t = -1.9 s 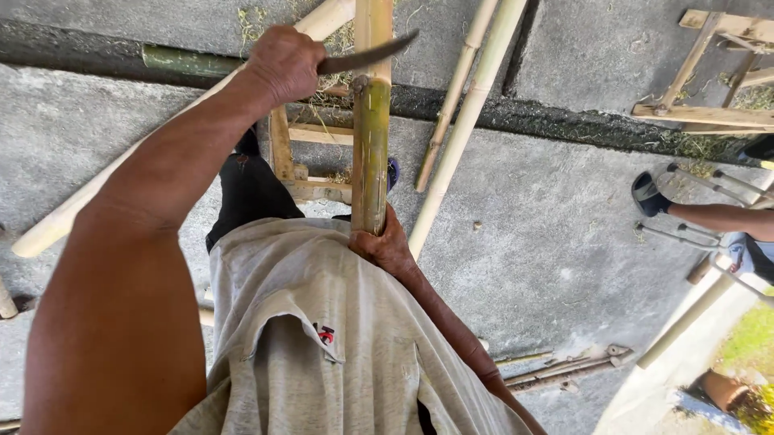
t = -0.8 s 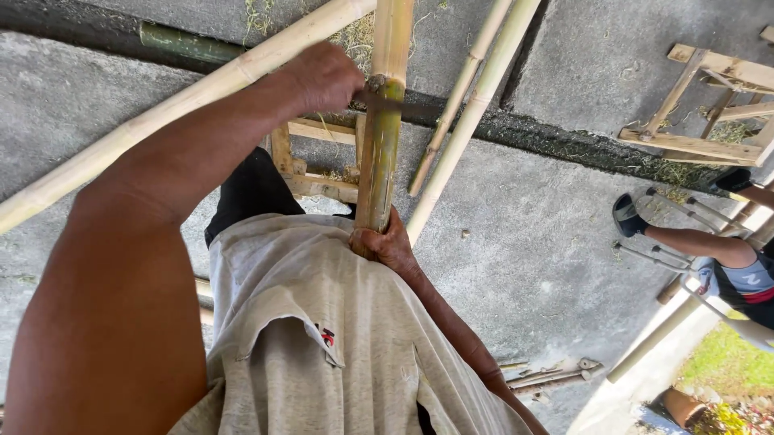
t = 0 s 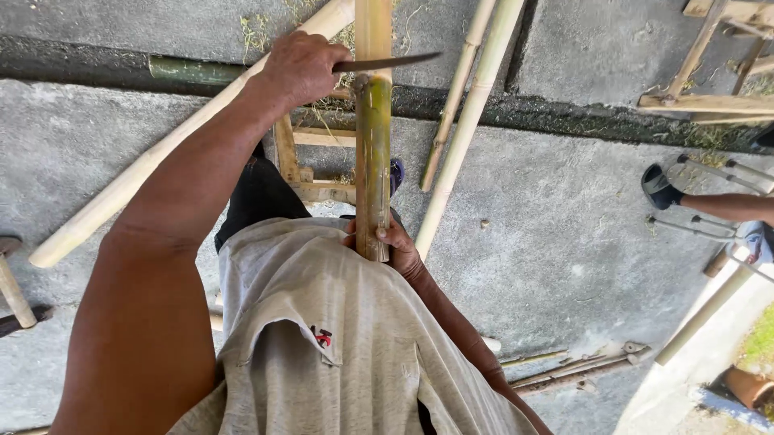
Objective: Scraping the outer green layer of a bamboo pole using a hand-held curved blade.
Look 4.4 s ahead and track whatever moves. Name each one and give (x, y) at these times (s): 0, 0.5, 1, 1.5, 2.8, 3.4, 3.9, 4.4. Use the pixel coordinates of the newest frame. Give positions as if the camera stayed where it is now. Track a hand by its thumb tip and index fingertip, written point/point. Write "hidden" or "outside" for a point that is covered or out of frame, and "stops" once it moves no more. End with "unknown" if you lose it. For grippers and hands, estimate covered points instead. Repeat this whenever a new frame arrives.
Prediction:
curved metal blade: (373, 64) (374, 99) (374, 85) (374, 61) (386, 84) (397, 91) (378, 53) (377, 57)
left hand: (337, 76)/(339, 73) (361, 111)/(342, 97) (325, 89)/(331, 79) (336, 66)/(346, 56) (345, 63)/(338, 69) (352, 85)/(350, 83) (342, 60)/(334, 60) (329, 56)/(324, 53)
right hand: (379, 233)/(359, 208) (360, 224)/(383, 187) (356, 228)/(396, 188) (375, 235)/(392, 189) (375, 238)/(376, 206) (379, 237)/(380, 202) (374, 237)/(376, 208) (380, 235)/(372, 203)

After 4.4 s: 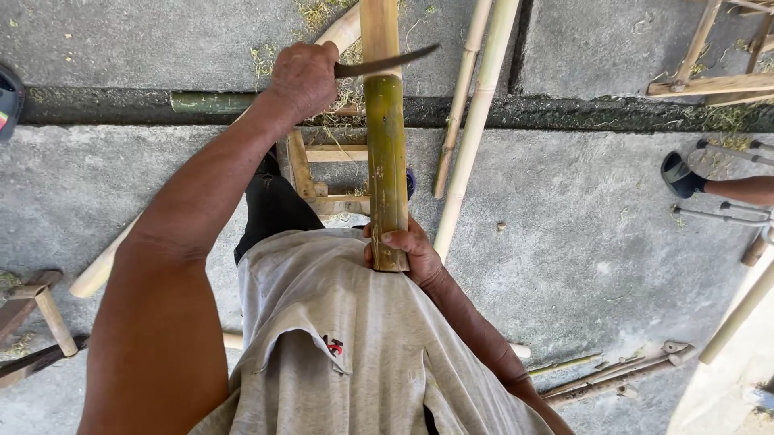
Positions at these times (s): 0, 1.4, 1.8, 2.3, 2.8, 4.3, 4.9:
curved metal blade: (375, 66) (379, 81) (396, 111) (377, 67) (378, 106) (385, 107) (376, 101)
partly scraped green bamboo pole: (385, 133) (380, 137) (381, 140) (379, 142) (376, 144) stops
left hand: (328, 69)/(323, 66) (340, 90)/(337, 93) (345, 98)/(346, 98) (341, 68)/(331, 78) (342, 104)/(337, 99) (334, 95)/(336, 98) (330, 90)/(324, 95)
right hand: (385, 239)/(377, 208) (374, 242)/(377, 208) (375, 242)/(373, 212) (373, 246)/(375, 214) (373, 243)/(372, 215) (373, 245)/(374, 212) (361, 244)/(373, 207)

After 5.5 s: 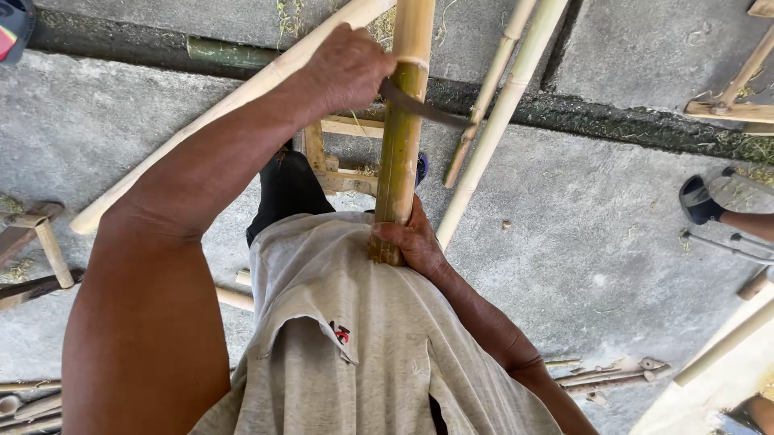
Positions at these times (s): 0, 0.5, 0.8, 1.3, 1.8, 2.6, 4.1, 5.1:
curved metal blade: (414, 106) (417, 107) (404, 82) (400, 41) (402, 42) (396, 73) (401, 76) (406, 79)
left hand: (367, 70)/(366, 71) (374, 73)/(366, 77) (355, 72)/(357, 73) (359, 45)/(356, 47) (354, 44)/(356, 48) (347, 59)/(347, 58) (365, 64)/(355, 62) (369, 53)/(358, 62)
right hand: (378, 228)/(394, 188) (377, 227)/(390, 190) (377, 230)/(392, 191) (377, 235)/(390, 192) (377, 232)/(392, 194) (376, 213)/(405, 167) (377, 231)/(397, 186) (380, 224)/(392, 183)

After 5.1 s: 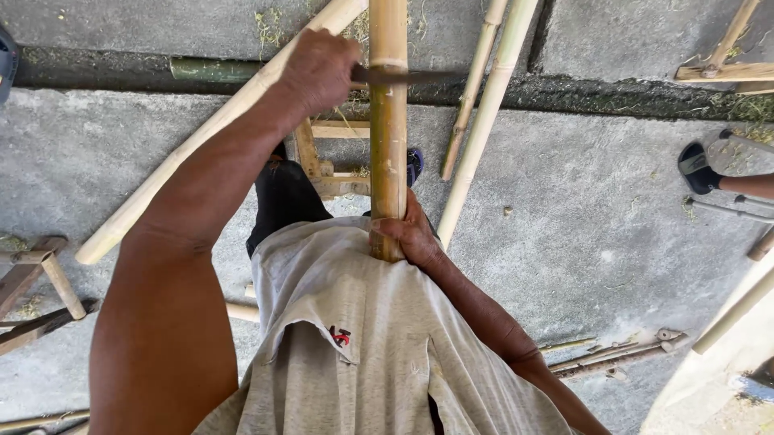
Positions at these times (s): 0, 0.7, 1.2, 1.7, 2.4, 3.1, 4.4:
curved metal blade: (392, 76) (385, 58) (389, 77) (391, 91) (393, 103) (392, 113) (361, 36)
partly scraped green bamboo pole: (388, 128) (388, 108) (390, 114) (389, 119) (389, 118) (386, 120) (400, 113)
left hand: (351, 54)/(341, 64) (355, 59)/(340, 68) (344, 71)/(340, 74) (340, 54)/(332, 67) (343, 69)/(337, 75) (355, 83)/(344, 88) (319, 59)/(321, 51)
right hand: (377, 226)/(387, 183) (377, 228)/(384, 189) (379, 227)/(383, 190) (378, 227)/(381, 193) (374, 223)/(381, 189) (366, 219)/(380, 185) (397, 208)/(376, 179)

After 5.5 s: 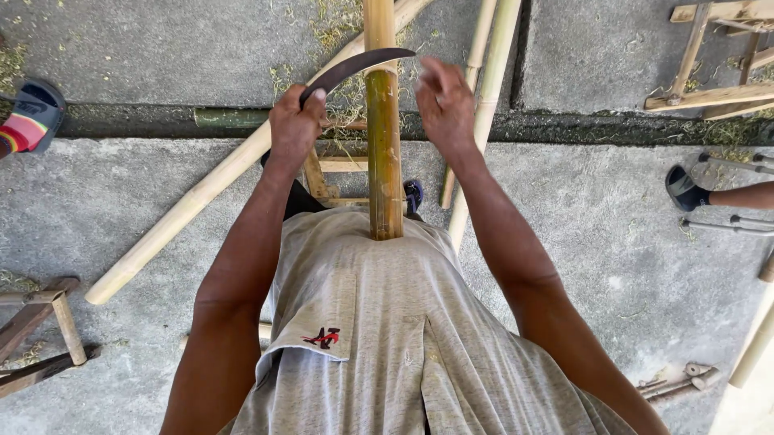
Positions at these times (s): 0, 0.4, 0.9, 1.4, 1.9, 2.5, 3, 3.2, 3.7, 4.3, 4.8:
curved metal blade: (346, 68) (322, 37) (303, 57) (290, 58) (289, 46) (312, 45) (315, 65) (315, 66) (371, 70) (374, 67) (375, 80)
left hand: (324, 93)/(324, 104) (307, 60)/(309, 70) (291, 81)/(294, 97) (290, 68)/(292, 83) (283, 72)/(285, 86) (296, 76)/(297, 88) (302, 99)/(304, 112) (303, 98)/(305, 111) (357, 77)/(351, 88) (357, 71)/(345, 77) (359, 83)/(346, 92)
right hand: (422, 75)/(422, 59) (379, 117)/(433, 85) (375, 192)/(375, 174) (380, 182)/(376, 170) (382, 177)/(373, 174) (374, 182)/(374, 169) (372, 190)/(376, 177) (386, 165)/(397, 149) (401, 73)/(411, 56) (403, 68)/(412, 66) (404, 83)/(415, 84)

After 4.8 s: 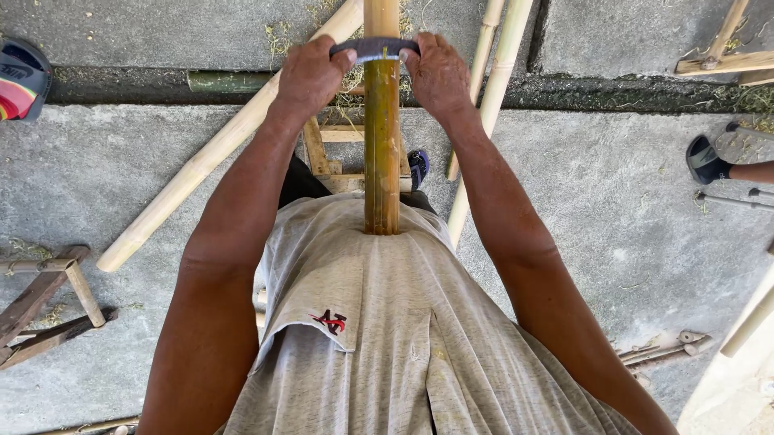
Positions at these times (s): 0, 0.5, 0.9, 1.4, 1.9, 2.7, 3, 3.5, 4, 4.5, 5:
curved metal blade: (370, 48) (373, 32) (374, 87) (372, 182) (368, 59) (372, 51) (372, 76) (368, 167) (372, 51) (373, 120) (372, 108)
left hand: (352, 53)/(337, 63) (354, 39)/(341, 43) (355, 93)/(340, 103) (353, 192)/(337, 196) (349, 64)/(335, 78) (353, 58)/(340, 67) (356, 83)/(344, 95) (350, 175)/(338, 181) (352, 54)/(339, 65) (354, 128)/(342, 133) (354, 109)/(343, 120)
right hand: (404, 53)/(416, 53) (408, 37)/(420, 31) (407, 93)/(419, 84) (407, 187)/(420, 178) (403, 60)/(415, 69) (408, 50)/(419, 53) (408, 77)/(421, 79) (401, 166)/(416, 167) (405, 58)/(421, 66) (408, 122)/(420, 128) (406, 104)/(419, 111)

